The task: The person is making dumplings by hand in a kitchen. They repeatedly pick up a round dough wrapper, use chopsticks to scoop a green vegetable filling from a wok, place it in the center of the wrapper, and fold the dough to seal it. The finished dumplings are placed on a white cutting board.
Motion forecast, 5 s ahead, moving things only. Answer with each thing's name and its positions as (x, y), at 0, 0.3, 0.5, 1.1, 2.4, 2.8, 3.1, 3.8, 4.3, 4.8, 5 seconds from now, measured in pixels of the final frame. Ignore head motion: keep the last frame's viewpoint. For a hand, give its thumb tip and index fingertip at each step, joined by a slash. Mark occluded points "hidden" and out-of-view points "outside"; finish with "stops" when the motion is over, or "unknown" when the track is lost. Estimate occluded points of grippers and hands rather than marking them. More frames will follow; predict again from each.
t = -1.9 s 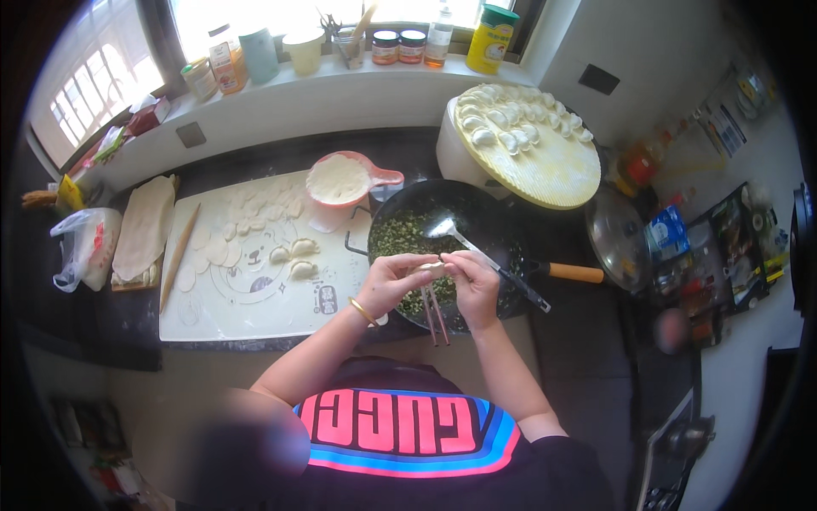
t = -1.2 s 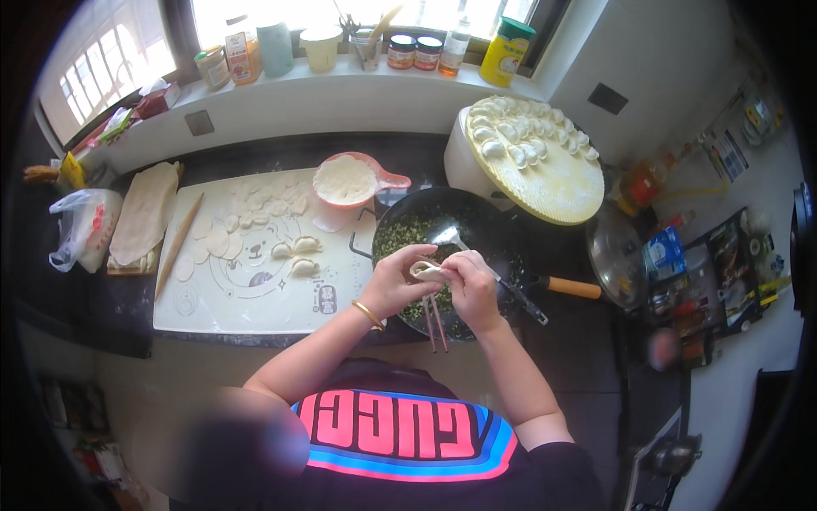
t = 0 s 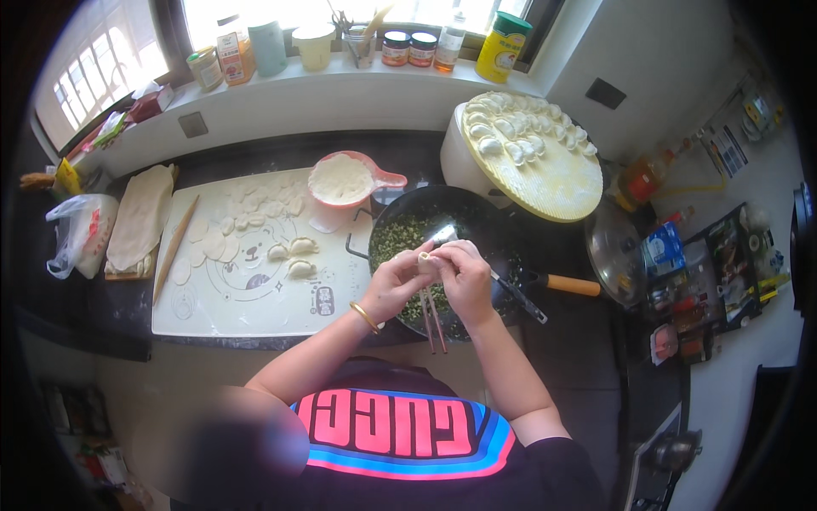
folded dumpling: (426, 262) (428, 263) (428, 263) (429, 267) (423, 276) (427, 276) (427, 277) (430, 285) (439, 289) (438, 309) (430, 309)
left hand: (430, 279)/(433, 248) (427, 280)/(428, 242) (426, 280)/(427, 238) (429, 286)/(429, 236) (426, 287)/(428, 252) (430, 290)/(431, 257) (430, 288)/(429, 255) (436, 294)/(437, 265) (443, 300)/(443, 271) (424, 281)/(448, 287) (436, 305)/(436, 292)
right hand: (437, 260)/(437, 254) (439, 257)/(439, 254) (437, 255)/(436, 251) (435, 259)/(434, 256) (435, 273)/(439, 273) (437, 273)/(440, 274) (438, 276)/(440, 274) (443, 281)/(445, 279) (454, 286)/(456, 286) (455, 294)/(455, 289) (443, 297)/(441, 288)

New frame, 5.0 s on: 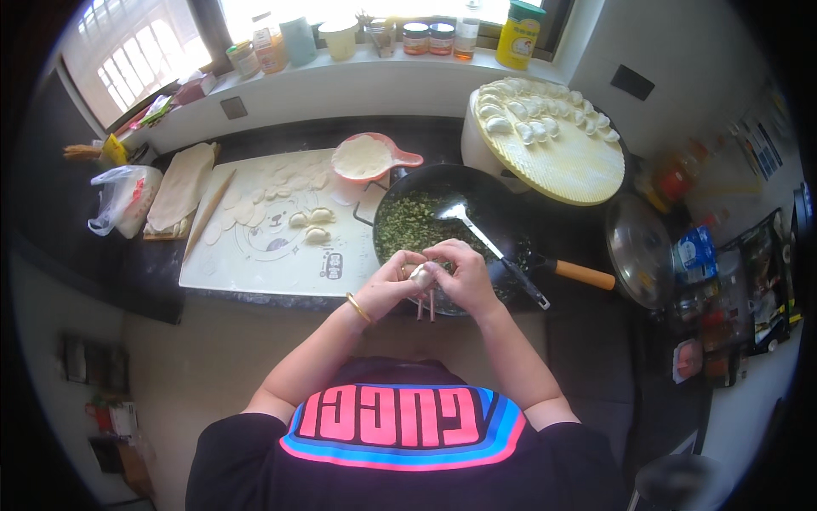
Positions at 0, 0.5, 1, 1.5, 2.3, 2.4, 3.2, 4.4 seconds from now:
folded dumpling: (420, 275) (364, 263) (305, 247) (291, 256) hidden hidden (292, 240) (292, 240)
left hand: (422, 269)/(429, 260) (364, 265)/(373, 250) (290, 253)/(300, 238) (271, 252)/(285, 240) (299, 268)/(302, 253) (298, 266)/(301, 251) (287, 219)/(286, 206) (250, 221)/(253, 218)
right hand: (432, 263)/(431, 254) (372, 259)/(374, 255) (295, 243)/(301, 244) (291, 251)/(294, 246) (324, 274)/(329, 261) (329, 275)/(335, 260) (337, 282)/(344, 261) (306, 250)/(313, 240)

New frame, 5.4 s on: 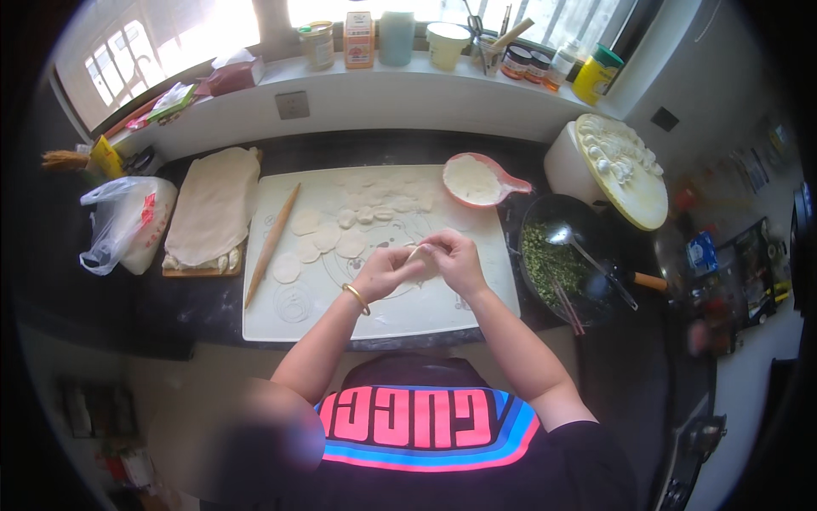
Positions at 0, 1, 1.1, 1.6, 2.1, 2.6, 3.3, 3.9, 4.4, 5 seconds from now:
round dough wrapper: (423, 259) (587, 269) (589, 271) (591, 278) (579, 275) (560, 254) (533, 256) (536, 259) (527, 254) (547, 256)
pair of brown chopsticks: (567, 307) (567, 307) (567, 307) (567, 307) (567, 307) (567, 281) (581, 280) (565, 279) (560, 275) (607, 271)
left hand: (421, 263)/(425, 258) (568, 255)/(566, 256) (571, 257)/(569, 257) (575, 269)/(569, 265) (561, 256)/(563, 262) (522, 232)/(543, 236) (488, 232)/(515, 238) (487, 236)/(518, 241) (477, 232)/(510, 234) (509, 230)/(534, 239)
right hand: (427, 245)/(424, 241) (578, 248)/(573, 247) (574, 257)/(571, 257) (576, 258)/(573, 255) (566, 258)/(564, 255) (568, 297)/(566, 291) (586, 276)/(580, 274) (577, 273)/(572, 275) (583, 274)/(577, 277) (625, 280)/(622, 278)

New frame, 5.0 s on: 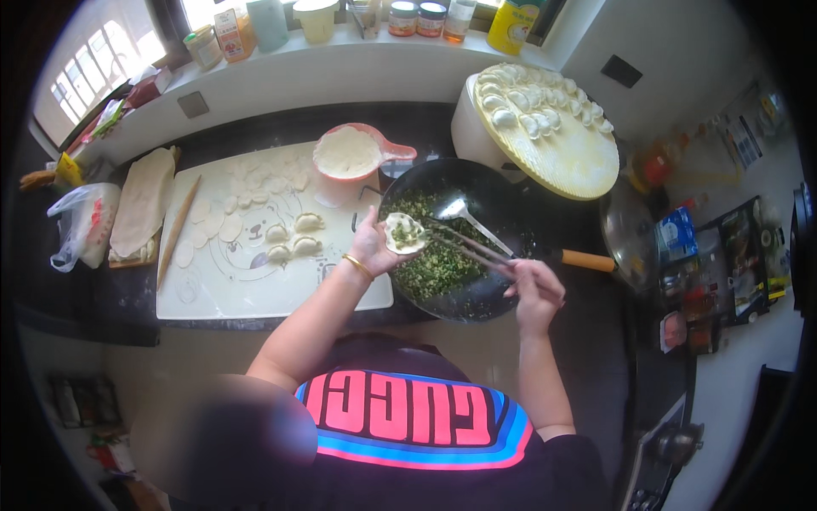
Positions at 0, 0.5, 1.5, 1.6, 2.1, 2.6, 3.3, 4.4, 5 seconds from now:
round dough wrapper: (405, 234) (389, 238) (401, 230) (403, 229) (394, 234) (376, 231) (407, 233) (400, 237) (408, 252)
pair of brown chopsticks: (483, 253) (462, 271) (477, 255) (458, 258) (500, 254) (465, 254) (459, 265) (495, 261) (477, 254)
left hand: (372, 205)/(411, 214) (356, 209)/(395, 216) (371, 202)/(407, 211) (374, 200)/(412, 208) (364, 205)/(401, 214) (345, 205)/(382, 212) (379, 201)/(414, 213) (371, 207)/(407, 219) (382, 213)/(422, 232)
right hand: (519, 266)/(515, 263) (486, 263)/(480, 266) (503, 257)/(498, 254) (482, 276)/(482, 270) (524, 251)/(517, 254) (491, 249)/(484, 253) (483, 285)/(481, 280) (534, 262)/(526, 264) (529, 246)/(517, 254)

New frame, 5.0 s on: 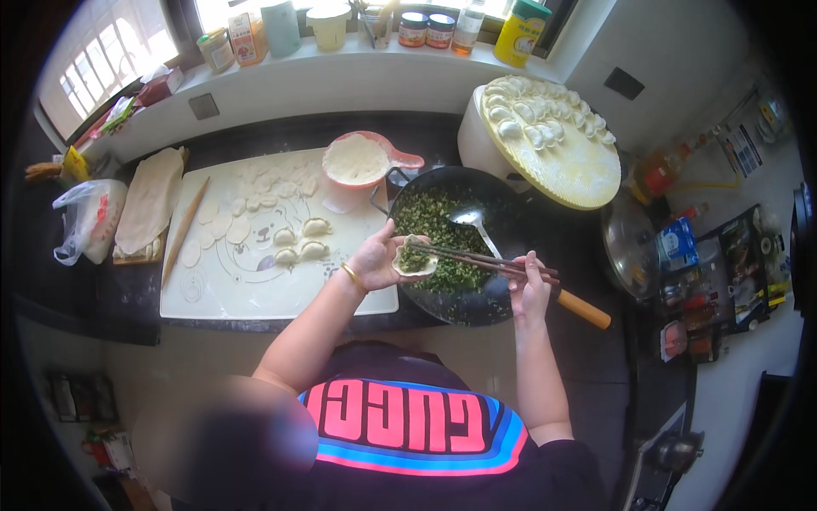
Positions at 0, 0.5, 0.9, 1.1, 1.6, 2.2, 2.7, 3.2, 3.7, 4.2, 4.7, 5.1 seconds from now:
round dough wrapper: (415, 258) (416, 263) (417, 262) (416, 262) (404, 253) (417, 251) (425, 253) (428, 255) (434, 247) (435, 251) (436, 257) (440, 255)
pair of brown chopsticks: (483, 261) (483, 269) (481, 265) (479, 261) (485, 255) (437, 302) stops
left hand: (390, 219)/(429, 239) (394, 222)/(432, 243) (395, 222)/(433, 244) (394, 222)/(433, 245) (384, 218)/(417, 236) (394, 214)/(430, 232) (429, 266)/(444, 238) (433, 265)/(447, 240) (433, 256)/(440, 232) (432, 259)/(441, 236) (433, 265)/(442, 243) (438, 266)/(449, 243)
right hand: (532, 254)/(522, 261) (533, 253)/(520, 261) (528, 248)/(516, 256) (528, 247)/(515, 255) (528, 242)/(518, 247) (441, 276)/(445, 264) (443, 253)/(446, 246) (443, 256)/(444, 250) (477, 242)/(473, 233) (453, 259)/(453, 253) (454, 263)/(456, 253) (460, 258)/(460, 254)

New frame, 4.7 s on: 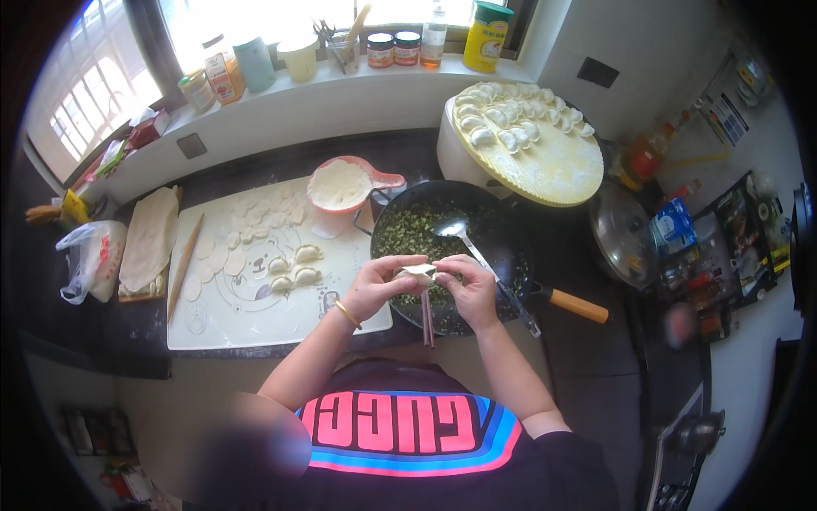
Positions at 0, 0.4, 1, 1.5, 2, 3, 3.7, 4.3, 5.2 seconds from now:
round dough wrapper: (417, 272) (421, 270) (426, 273) (425, 272) (418, 272) (402, 264) (406, 259) (413, 267) (416, 269)
left hand: (414, 281)/(423, 258) (419, 281)/(429, 257) (425, 285)/(433, 259) (427, 292)/(434, 257) (429, 287)/(426, 256) (412, 280)/(415, 244) (408, 274)/(414, 252) (416, 278)/(414, 239) (422, 287)/(417, 240)
right hand: (436, 276)/(437, 266) (441, 271)/(441, 267) (441, 271)/(440, 266) (438, 273)/(439, 265) (438, 268)/(439, 262) (415, 267)/(413, 255) (419, 261)/(417, 246) (423, 261)/(422, 256) (428, 257)/(427, 253)

